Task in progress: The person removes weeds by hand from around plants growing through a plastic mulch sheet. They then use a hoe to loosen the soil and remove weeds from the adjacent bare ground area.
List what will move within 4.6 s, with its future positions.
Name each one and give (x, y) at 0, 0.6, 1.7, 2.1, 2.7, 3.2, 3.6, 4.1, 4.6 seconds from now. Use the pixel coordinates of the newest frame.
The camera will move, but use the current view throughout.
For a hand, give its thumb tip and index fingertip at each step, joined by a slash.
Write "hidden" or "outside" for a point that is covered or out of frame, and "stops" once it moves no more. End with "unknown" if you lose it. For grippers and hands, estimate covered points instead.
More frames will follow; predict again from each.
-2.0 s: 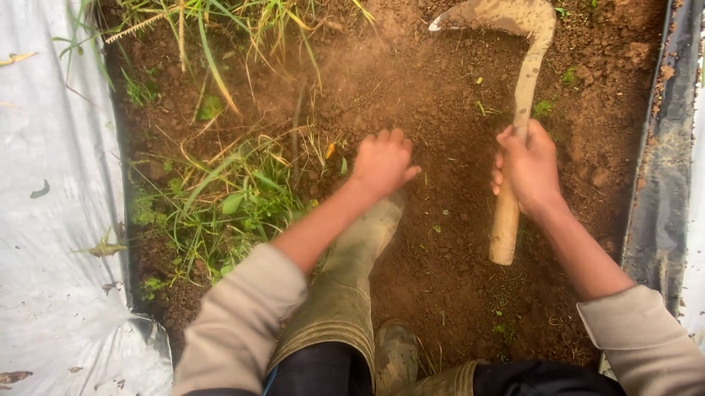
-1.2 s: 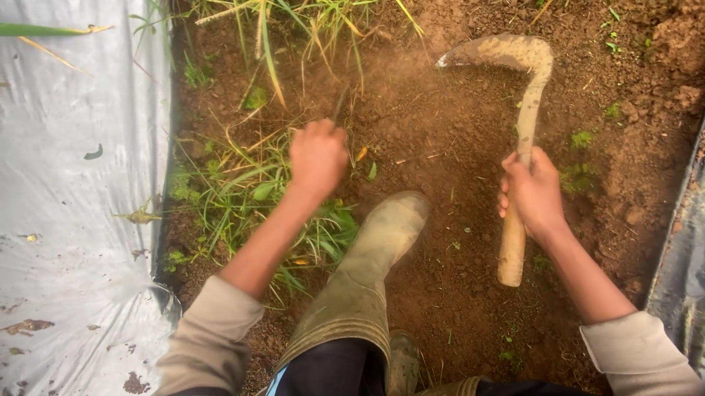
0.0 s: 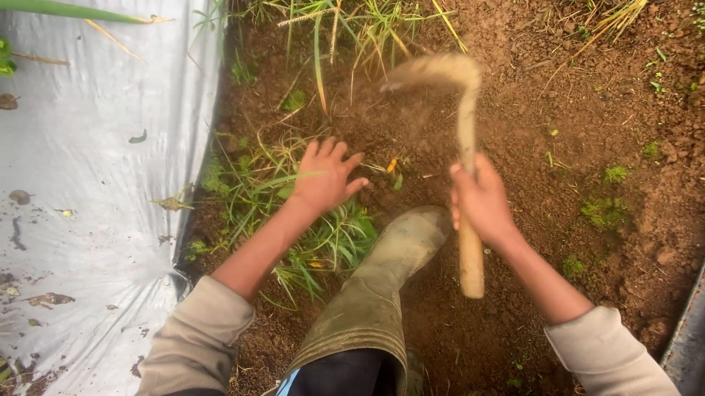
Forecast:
curved hand hoe with wooden handle: (467, 157) (424, 200) (568, 126) (584, 120) (588, 139) (566, 136) (497, 51) (430, 17) (430, 32)
clump of long grassy weeds: (361, 24) (361, 24) (361, 24) (361, 24) (353, 1) (342, 9) (344, 17) (343, 6) outside
left hand: (366, 184)/(358, 159) (402, 207)/(410, 187) (392, 237)/(389, 210) (458, 143)/(492, 88) outside (313, 30)/(324, 52) (334, 48)/(327, 52) (329, 48)/(326, 53) (328, 49)/(326, 55)
right hand: (455, 168)/(450, 171) (417, 207)/(413, 209) (547, 143)/(558, 137) (568, 142)/(574, 135) (577, 153)/(571, 159) (549, 155)/(549, 160) (477, 76)/(469, 76) (422, 23)/(420, 29) (414, 44)/(413, 52)

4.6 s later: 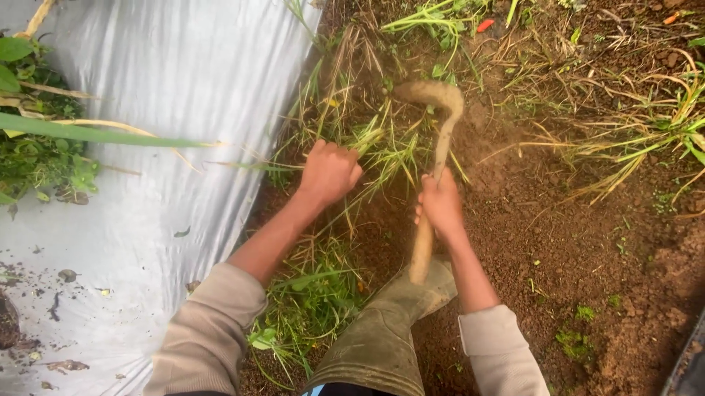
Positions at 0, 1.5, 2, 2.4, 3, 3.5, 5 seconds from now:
curved hand hoe with wooden handle: (438, 172) (516, 139) (487, 148) (489, 169) (481, 214) (480, 224) (463, 226)
clump of long grassy weeds: (372, 145) (375, 152) (374, 155) (372, 166) (366, 182) (369, 181) (363, 193)
left hand: (355, 165)/(352, 166) (376, 127)/(369, 129) (380, 135)/(371, 138) (383, 162)/(376, 162) (384, 209)/(374, 193) (388, 158)/(368, 155) (377, 200)/(366, 203)
right hand: (425, 179)/(423, 182) (480, 150)/(470, 150) (458, 162)/(448, 163) (467, 179)/(460, 182) (474, 227)/(468, 227) (472, 232)/(466, 234) (453, 229)/(450, 228)

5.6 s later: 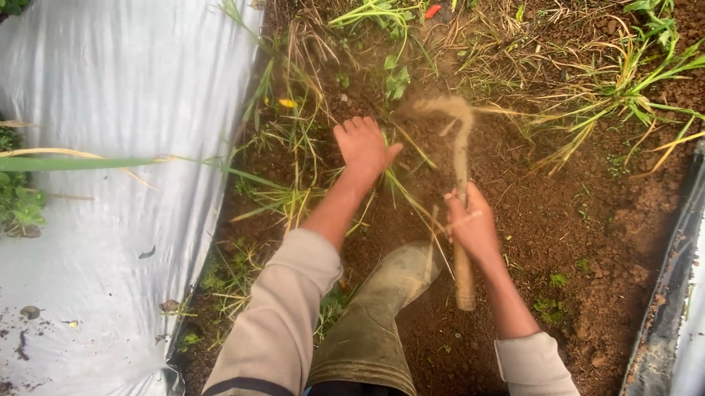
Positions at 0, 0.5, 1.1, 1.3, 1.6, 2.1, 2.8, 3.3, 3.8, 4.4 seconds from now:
curved hand hoe with wooden handle: (462, 189) (455, 190) (479, 161) (450, 182) (483, 158) (464, 186) (429, 226) (424, 194) (421, 205) (433, 202)
clump of long grassy weeds: (319, 204) (308, 258) stops
left hand: (396, 147)/(363, 129) (360, 154)/(360, 160) (359, 156)/(358, 163) (360, 157)/(359, 164) (356, 164)/(353, 171) (346, 189)/(340, 196) (365, 179)/(362, 158) (338, 146)/(335, 144) (328, 151)/(330, 154) (337, 160)/(331, 159)
right hand: (450, 197)/(444, 200) (451, 195)/(447, 198) (462, 174)/(453, 176) (442, 191)/(435, 195) (457, 172)/(450, 173) (454, 193)/(448, 196) (426, 239)/(424, 238) (418, 201)/(415, 203) (417, 205)/(413, 210) (424, 206)/(420, 209)

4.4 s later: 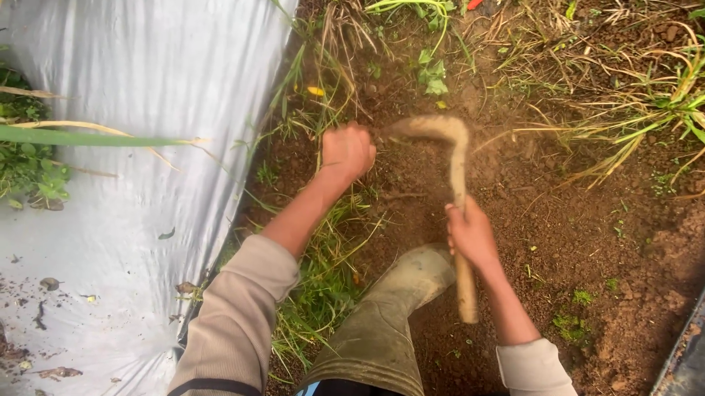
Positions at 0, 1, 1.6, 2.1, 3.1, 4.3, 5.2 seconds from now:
curved hand hoe with wooden handle: (459, 201) (455, 218) (491, 204) (421, 241) (479, 189) (437, 219) (480, 210)
left hand: (361, 149)/(355, 149) (375, 150)/(364, 136) (358, 161)/(358, 164) (376, 166)/(369, 143) (345, 194)/(345, 181) (354, 164)/(359, 164) (355, 195)/(348, 191)
right hand: (449, 205)/(445, 207) (445, 222)/(440, 228) (477, 209)/(469, 212) (418, 246)/(412, 245) (463, 201)/(457, 204) (434, 220)/(431, 222) (466, 221)/(460, 219)

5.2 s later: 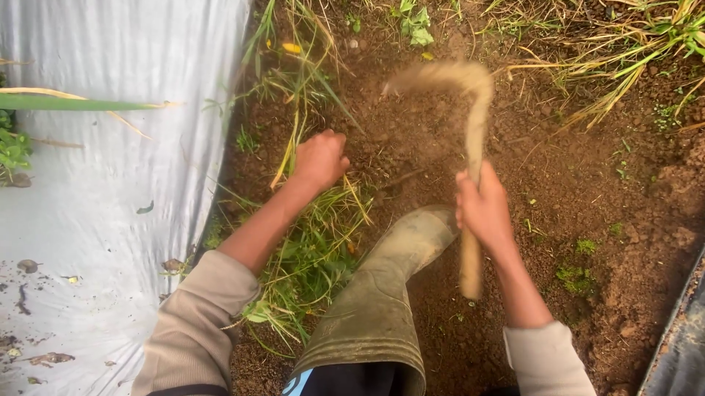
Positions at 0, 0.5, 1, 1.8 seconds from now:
curved hand hoe with wooden handle: (474, 165) (418, 220) (441, 208) (519, 195)
left hand: (344, 165)/(337, 161) (368, 174)/(367, 149) (368, 166)/(364, 138) (387, 209)/(406, 188)
right hand: (460, 178)/(454, 178) (413, 238)/(414, 235) (435, 215)/(431, 217) (503, 202)/(500, 203)

